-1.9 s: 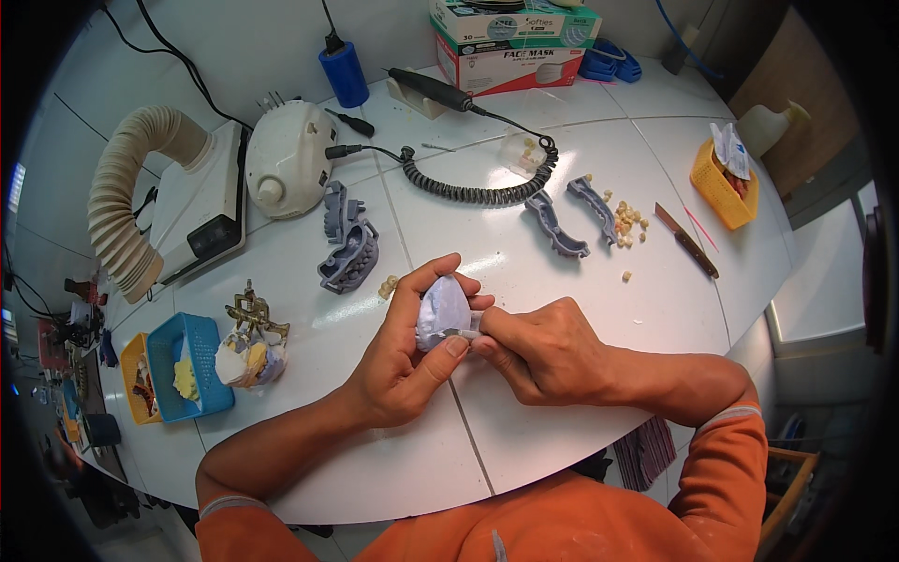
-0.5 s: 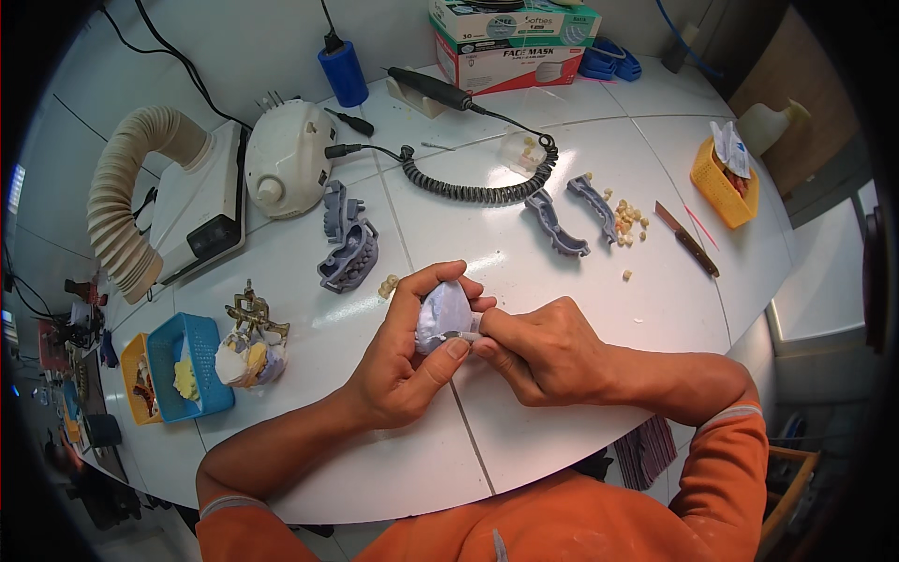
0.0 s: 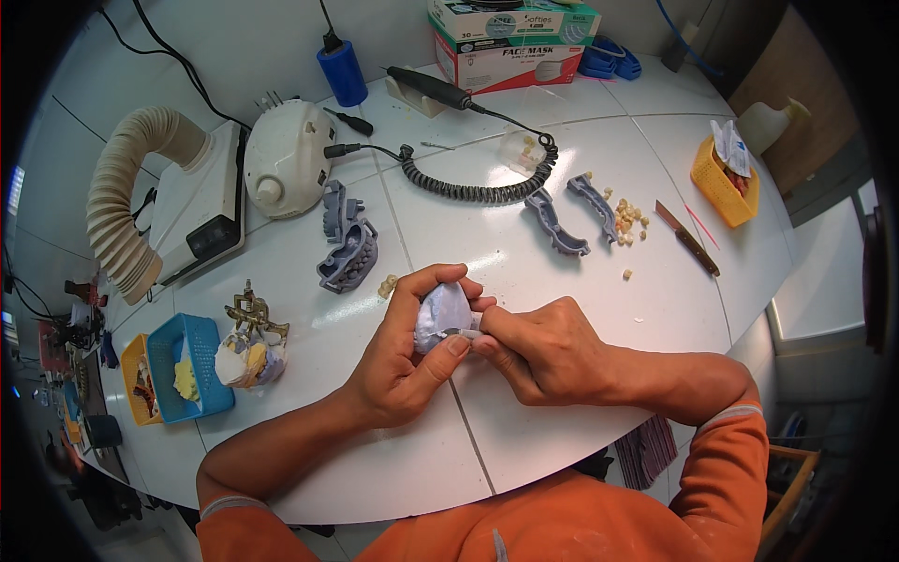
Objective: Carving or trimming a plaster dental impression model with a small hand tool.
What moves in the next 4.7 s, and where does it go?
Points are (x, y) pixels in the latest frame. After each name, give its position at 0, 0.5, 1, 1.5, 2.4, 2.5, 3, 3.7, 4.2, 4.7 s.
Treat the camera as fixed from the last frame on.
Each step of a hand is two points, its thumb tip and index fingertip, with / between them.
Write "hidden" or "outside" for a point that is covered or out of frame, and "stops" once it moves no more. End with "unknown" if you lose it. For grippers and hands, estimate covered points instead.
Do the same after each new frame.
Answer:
left hand: (459, 341)/(460, 268) (457, 339)/(461, 272) (457, 337)/(459, 279) (456, 332)/(457, 280) (457, 335)/(452, 268) (458, 336)/(454, 269) (456, 336)/(450, 266) (456, 332)/(454, 272) (459, 335)/(444, 256) (458, 333)/(447, 266)
right hand: (478, 348)/(497, 341) (479, 345)/(489, 329) (475, 343)/(488, 331) (475, 339)/(491, 333) (475, 342)/(480, 325) (475, 341)/(481, 327) (475, 342)/(494, 337) stops

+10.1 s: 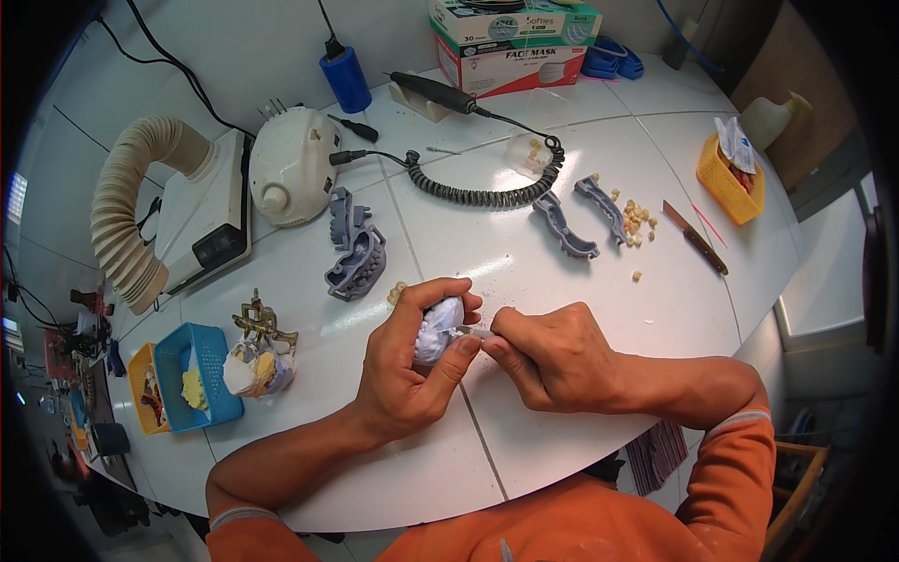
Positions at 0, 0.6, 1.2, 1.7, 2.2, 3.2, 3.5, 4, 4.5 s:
pale blue plaster dental model: (438, 327) (404, 285) (425, 291) (436, 289) (448, 315) (435, 309) (439, 311) (440, 316) (443, 325)
small metal carving scalpel: (480, 333) (507, 277) (539, 247) (536, 241) (539, 284) (503, 327) (526, 270) (511, 303) (492, 342)
left hand: (469, 341)/(464, 285) (389, 292)/(396, 229) (396, 282)/(420, 229) (466, 325)/(432, 230) (457, 370)/(455, 263) (402, 294)/(445, 258) (470, 345)/(453, 271) (475, 361)/(451, 277) (489, 380)/(457, 280)
right hand: (486, 349)/(504, 344) (536, 286)/(534, 275) (537, 258)/(536, 247) (543, 249)/(538, 250) (525, 299)/(540, 276) (486, 356)/(483, 308) (528, 291)/(511, 282) (512, 321)/(509, 310) (502, 357)/(499, 340)

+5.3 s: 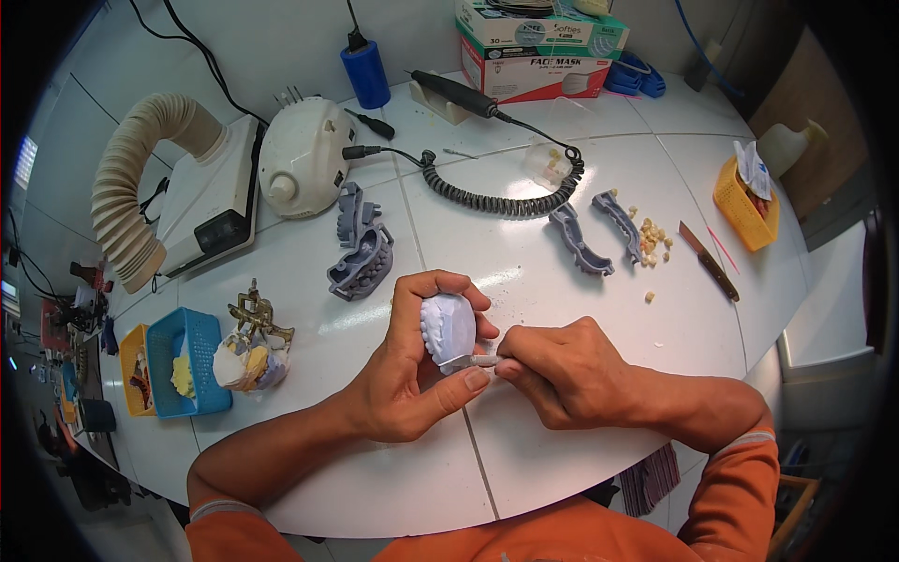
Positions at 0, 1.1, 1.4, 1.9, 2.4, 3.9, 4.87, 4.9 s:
left hand: (484, 381)/(464, 279) (481, 371)/(463, 289) (480, 370)/(461, 290) (480, 366)/(460, 292) (476, 365)/(461, 297) (478, 368)/(464, 300) stops

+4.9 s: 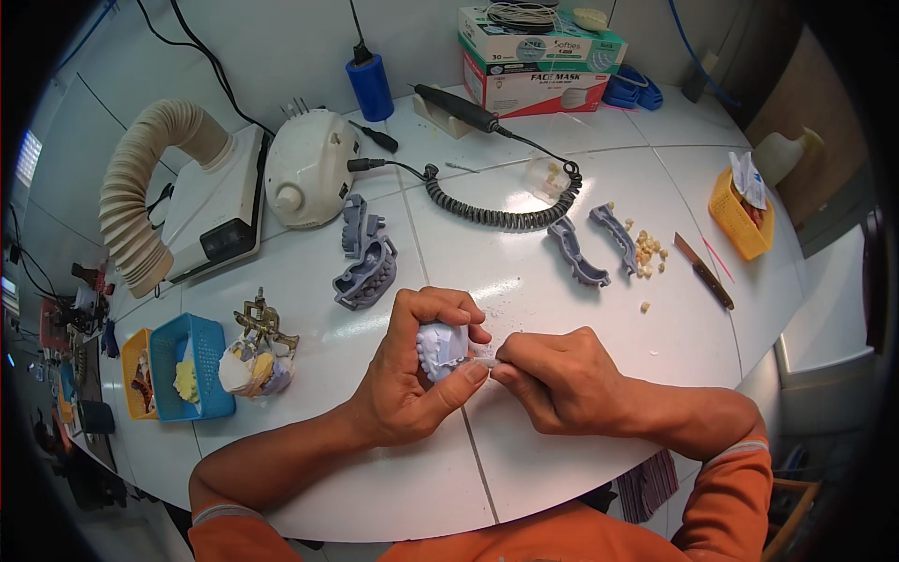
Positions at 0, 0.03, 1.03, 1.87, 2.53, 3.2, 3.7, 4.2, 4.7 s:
small metal carving scalpel: (487, 362) (487, 363) (486, 362) (476, 348) (474, 366) (472, 362) stops
left hand: (478, 370)/(466, 318) (478, 371)/(465, 318) (476, 368)/(458, 323) (468, 362)/(453, 327) (466, 373)/(453, 310) (461, 366)/(455, 320) stops
right hand: (494, 374)/(516, 371) (494, 375)/(515, 372) (491, 374)/(509, 370) (490, 364)/(509, 366) (486, 377)/(502, 373) (483, 373)/(506, 370) (482, 374)/(501, 370) (481, 373)/(496, 364) (481, 371)/(506, 370)

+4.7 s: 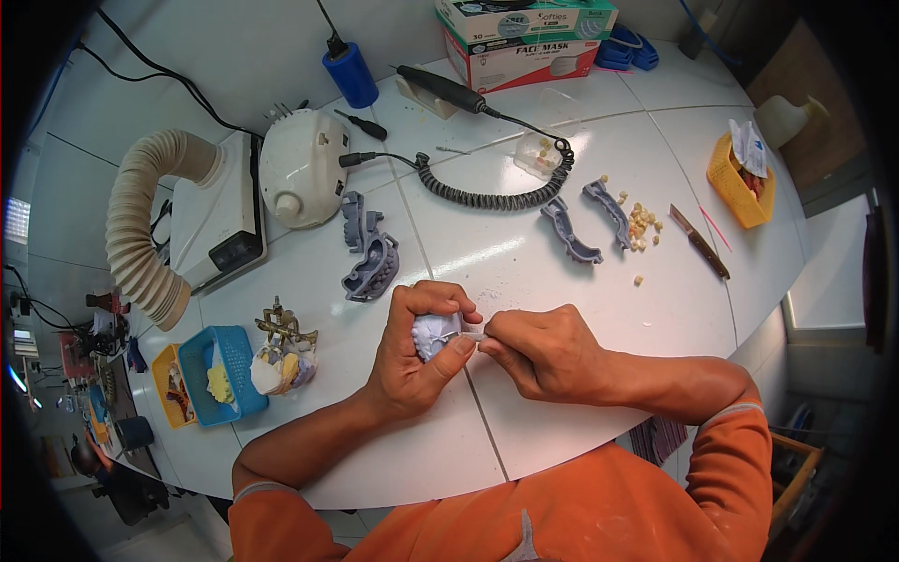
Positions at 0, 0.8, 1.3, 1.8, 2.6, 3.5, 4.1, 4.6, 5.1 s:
left hand: (463, 341)/(452, 310) (469, 347)/(457, 307) (465, 348)/(459, 312) (468, 352)/(460, 313) (470, 354)/(462, 312) (472, 353)/(462, 317) (469, 353)/(463, 317) (485, 365)/(462, 289) (489, 387)/(465, 289)

